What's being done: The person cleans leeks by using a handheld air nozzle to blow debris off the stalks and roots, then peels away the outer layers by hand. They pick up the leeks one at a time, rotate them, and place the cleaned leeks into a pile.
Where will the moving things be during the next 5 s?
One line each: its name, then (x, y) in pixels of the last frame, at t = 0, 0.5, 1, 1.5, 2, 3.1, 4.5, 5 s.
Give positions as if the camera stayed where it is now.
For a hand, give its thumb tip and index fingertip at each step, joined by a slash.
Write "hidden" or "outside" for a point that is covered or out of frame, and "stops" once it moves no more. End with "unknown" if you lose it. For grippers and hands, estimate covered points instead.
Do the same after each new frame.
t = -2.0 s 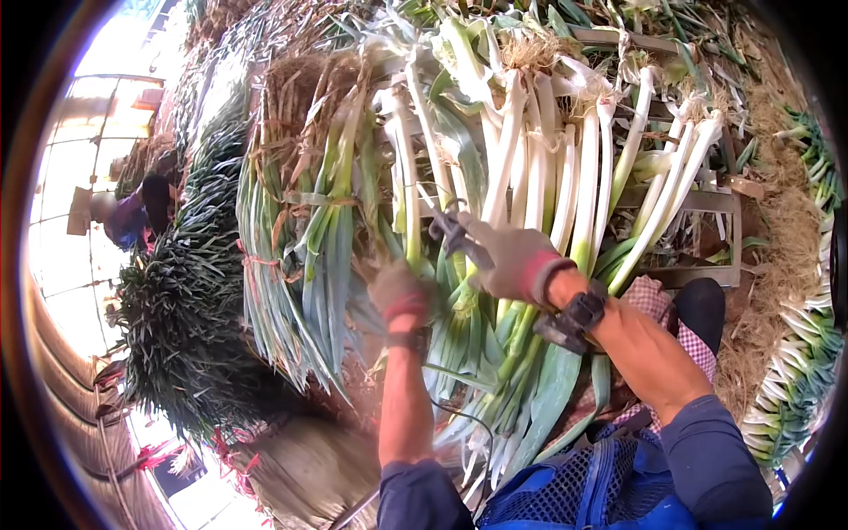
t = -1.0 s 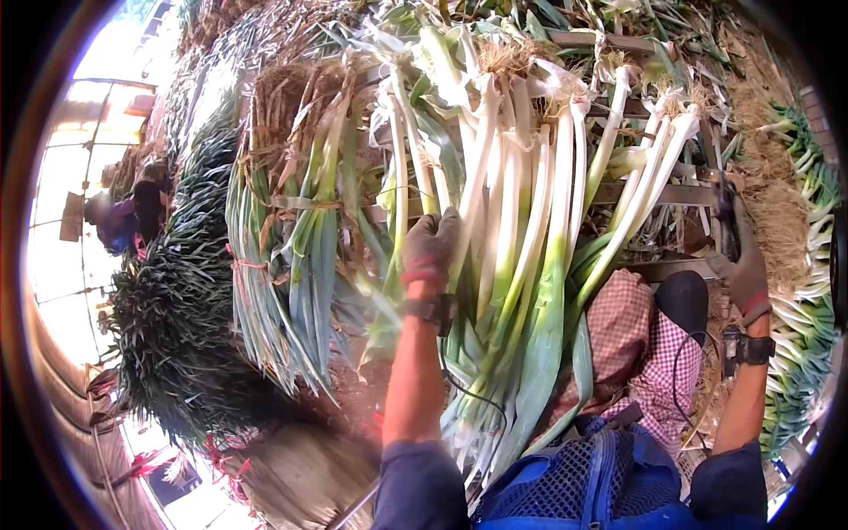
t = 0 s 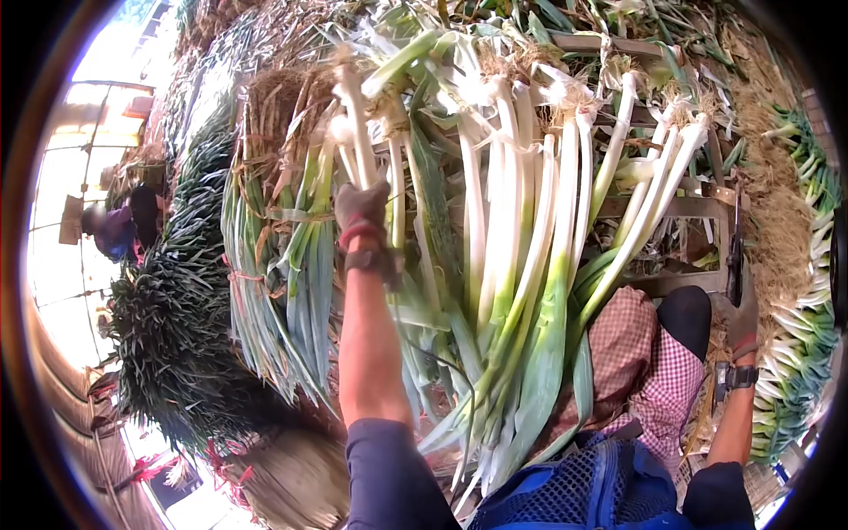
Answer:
black air nozzle: (735, 254) (739, 262) (756, 459) stops
bunch of leeks: (371, 199) (416, 183) (406, 273) hidden hidden hidden hidden hidden
peeled leek outer leaves: hidden hidden hidden hidden hidden hidden (679, 395) (770, 253)
left hand: (385, 177)/(367, 186) (428, 184)/(396, 172) (402, 224)/(384, 207) (352, 382)/(313, 352) (449, 468)/(426, 438) (553, 415)/(532, 383) (544, 455)/(532, 440) (526, 443)/(519, 411)
right hand: (722, 292)/(743, 261) (726, 296)/(748, 264) (738, 317)/(753, 302) (643, 402)/(645, 335) outside/(388, 477) outside/(640, 483) (649, 451)/(678, 358) (816, 231)/(794, 214)

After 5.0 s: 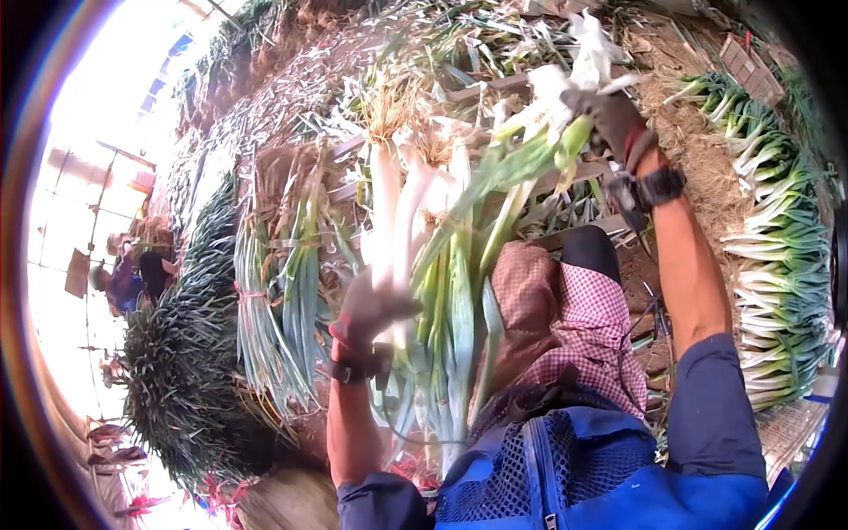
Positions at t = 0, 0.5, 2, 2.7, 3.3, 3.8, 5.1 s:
bunch of leeks: (391, 272) (415, 269) (527, 275) (518, 284) (525, 288) (525, 281) (429, 315)
peeled leek outer leaves: (550, 132) (537, 118) hidden hidden hidden hidden hidden
left hand: (417, 307)/(408, 284) (433, 299)/(421, 277) (527, 284)/(510, 266) (495, 271)/(491, 261) (579, 258)/(562, 228) (545, 301)/(533, 262) (487, 326)/(472, 297)
right hand: (566, 92)/(562, 101) (556, 84)/(556, 85) (582, 190)/(575, 167) (573, 222)/(563, 213) (569, 220)/(565, 218) (569, 237)/(579, 215) (457, 269)/(458, 266)

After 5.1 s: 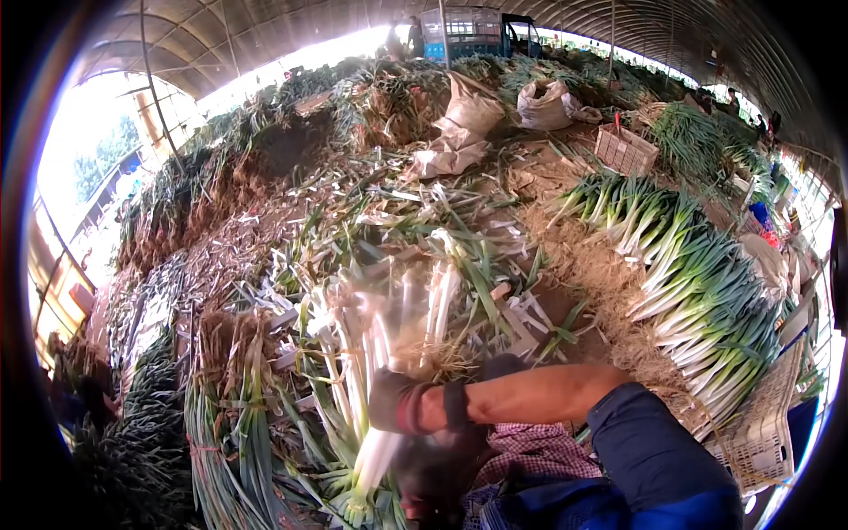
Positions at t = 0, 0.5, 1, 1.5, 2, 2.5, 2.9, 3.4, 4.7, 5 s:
bunch of leeks: (379, 453) (281, 373) (415, 391) (434, 392) (680, 208) (683, 288) hidden hidden hidden hidden
left hand: (428, 446)/(411, 430) (273, 434)/(261, 388) (365, 439)/(375, 402) (510, 390)/(485, 357) (715, 228)/(716, 192) (401, 376)/(396, 372) (399, 414)/(391, 410) (414, 371)/(406, 365) (400, 374)/(369, 358) (396, 377)/(383, 373)
right hand: (393, 407)/(394, 405) (373, 260)/(387, 241) (505, 326)/(500, 322) (539, 346)/(538, 345) (688, 301)/(695, 296) (662, 382)/(662, 387) (563, 357)/(560, 359) (437, 335)/(443, 336) (408, 346)/(402, 351) (401, 350)/(395, 357)

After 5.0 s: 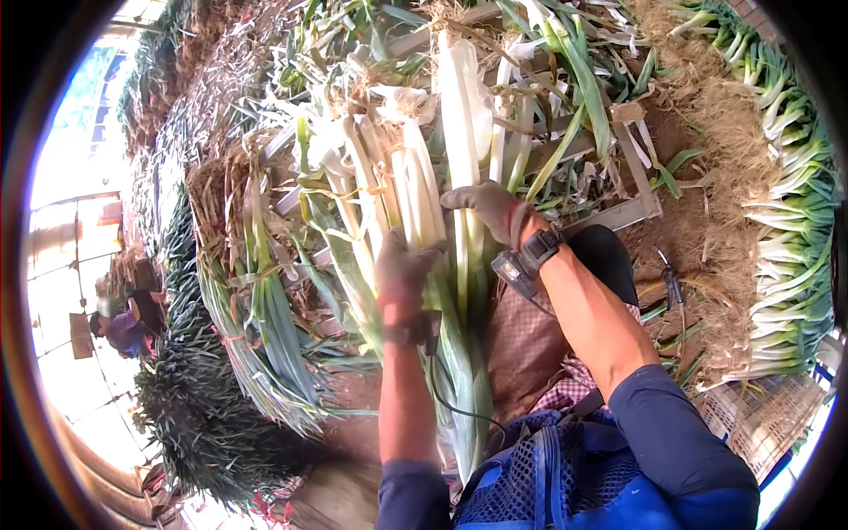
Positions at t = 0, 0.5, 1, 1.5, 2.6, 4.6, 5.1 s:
bunch of leeks: (427, 245) (421, 269) (400, 262) (409, 276) (321, 416) (338, 427) (468, 350)
peeled leek outer leaves: hidden hidden hidden hidden hidden (574, 34) (688, 224)
left hand: (442, 241)/(421, 228) (414, 268)/(417, 262) (414, 221)/(405, 223) (422, 254)/(417, 236) (322, 367)/(303, 317) (381, 438)/(362, 370) (495, 355)/(483, 323)
right hand: (452, 193)/(442, 199) (450, 237)/(439, 235) (464, 253)/(446, 252) (458, 248)/(442, 249) (401, 440)/(380, 356) unknown

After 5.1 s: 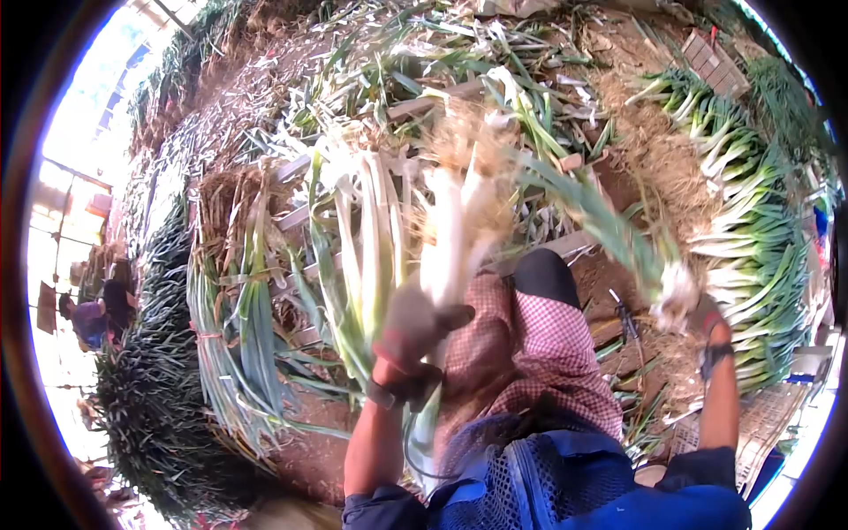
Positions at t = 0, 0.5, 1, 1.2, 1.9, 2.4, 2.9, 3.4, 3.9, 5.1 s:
bunch of leeks: (440, 291) (492, 291) (492, 294) (491, 307) (414, 331) (310, 95) (489, 188) (634, 382) (683, 279) hidden
peeled leek outer leaves: (629, 252) (611, 150) hidden hidden hidden hidden hidden hidden hidden hidden
left hand: (459, 312)/(451, 289) (501, 310)/(486, 279) (510, 311)/(490, 283) (510, 314)/(498, 279) (510, 387)/(483, 368) (531, 361)/(523, 327) (398, 270)/(489, 172) (274, 280)/(298, 200) (700, 129)/(641, 42) (411, 289)/(408, 284)
right hand: (683, 302)/(687, 287) (590, 88)/(589, 87) (506, 269)/(465, 248) (497, 277)/(477, 265) (457, 165)/(431, 156) unknown

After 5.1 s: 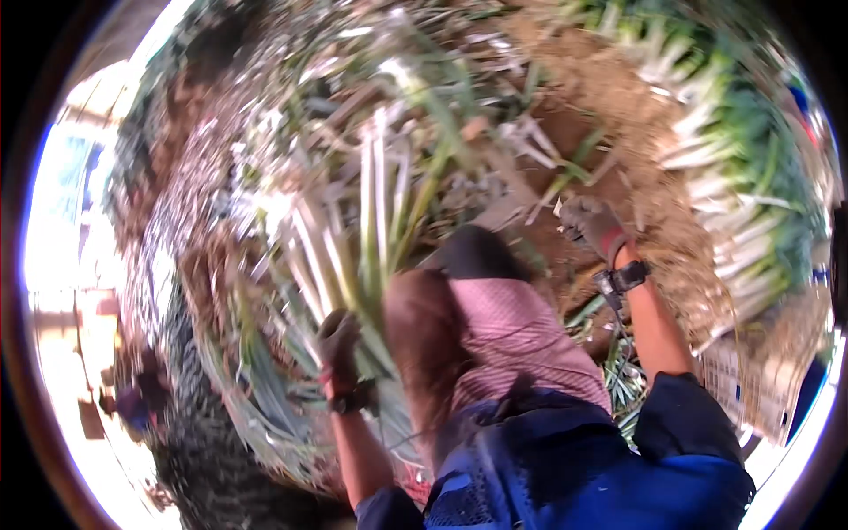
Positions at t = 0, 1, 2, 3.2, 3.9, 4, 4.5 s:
bunch of leeks: (338, 285) (338, 285) (338, 301) (357, 279) (320, 295) (301, 310) (306, 332)
left hand: (348, 311)/(349, 305) (381, 267)/(368, 258) (313, 300)/(309, 291) (323, 258)/(307, 255) (321, 319)/(304, 301) (312, 347)/(276, 318) (343, 403)/(265, 358)
right hand: (562, 210)/(560, 216) (351, 206)/(373, 198) (324, 235)/(326, 241) (330, 220)/(328, 228) (303, 295)/(297, 283) (286, 322)/(271, 300) (276, 421)/(262, 404)

